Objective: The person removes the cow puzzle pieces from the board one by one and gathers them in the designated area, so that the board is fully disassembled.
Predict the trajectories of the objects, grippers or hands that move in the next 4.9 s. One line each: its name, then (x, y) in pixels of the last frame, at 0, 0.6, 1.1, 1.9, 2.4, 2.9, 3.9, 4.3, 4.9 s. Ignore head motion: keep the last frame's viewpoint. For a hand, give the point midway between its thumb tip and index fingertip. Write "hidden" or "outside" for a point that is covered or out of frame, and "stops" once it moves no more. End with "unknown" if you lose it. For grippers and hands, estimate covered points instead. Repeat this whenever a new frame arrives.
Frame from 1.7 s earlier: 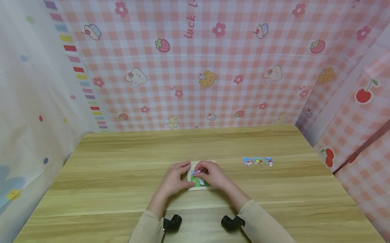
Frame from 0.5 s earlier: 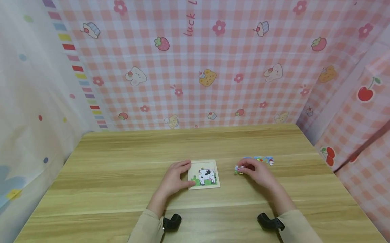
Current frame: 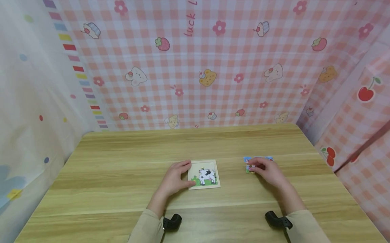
right hand: (246, 164) (246, 164) (246, 164) (225, 166) (209, 168) (202, 169) stops

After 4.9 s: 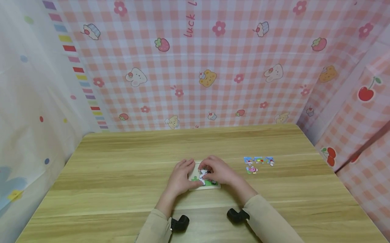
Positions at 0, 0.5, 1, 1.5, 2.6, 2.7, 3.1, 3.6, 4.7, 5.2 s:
white cow-body puzzle piece: (204, 173) (203, 172) (205, 171) (218, 169) (256, 169) (259, 170) (263, 171) (263, 170) hidden (263, 171)
right hand: (200, 171) (199, 169) (201, 167) (215, 164) (253, 162) (255, 162) (258, 162) (259, 163) (231, 163) (211, 168)

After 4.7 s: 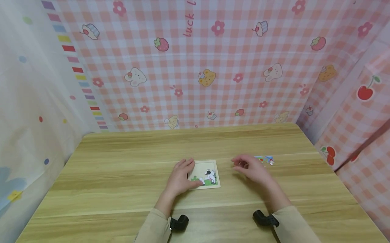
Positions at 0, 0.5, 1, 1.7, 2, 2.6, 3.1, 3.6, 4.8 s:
black-spotted cow-back puzzle piece: (210, 173) (210, 173) (211, 173) (211, 173) (211, 173) (210, 172) (211, 173) (211, 172) (248, 169)
right hand: (230, 163) (211, 167) (207, 171) (206, 172) (206, 172) (207, 170) (208, 170) (209, 168) (243, 164)

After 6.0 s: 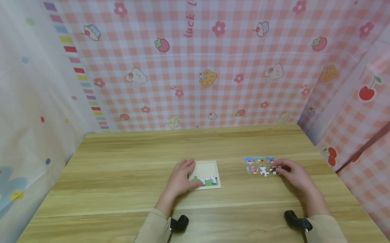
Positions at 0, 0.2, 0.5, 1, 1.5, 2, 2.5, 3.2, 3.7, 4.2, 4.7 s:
right hand: (269, 165) (269, 165) (268, 165) (269, 163) (246, 164) (216, 170) (198, 177) (193, 180) (193, 179) (194, 177) (196, 176)

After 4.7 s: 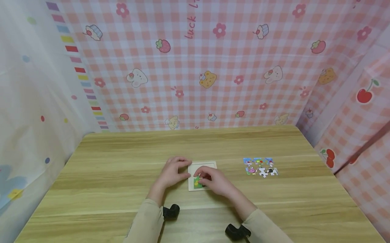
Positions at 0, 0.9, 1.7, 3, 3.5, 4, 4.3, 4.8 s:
green grass corner puzzle piece: (198, 182) (233, 180) (255, 181) hidden (254, 182) stops
left hand: (190, 166) (190, 166) (190, 166) (190, 166) (194, 173) unknown
right hand: (196, 176) (229, 174) (249, 175) (227, 174) (209, 176) (202, 178) stops

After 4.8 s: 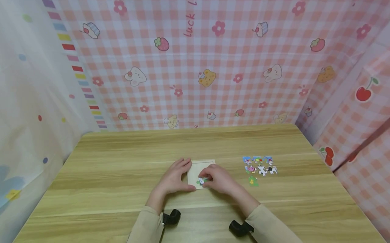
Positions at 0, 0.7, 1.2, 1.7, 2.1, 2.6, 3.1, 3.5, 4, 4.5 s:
cow front-legs puzzle piece: (202, 182) (202, 181) (203, 181) (220, 179) (238, 178) (259, 178) (266, 179) stops
right hand: (200, 179) (200, 178) (202, 177) (217, 175) (234, 174) (253, 174) (261, 175) (260, 175) (258, 172) (230, 175)

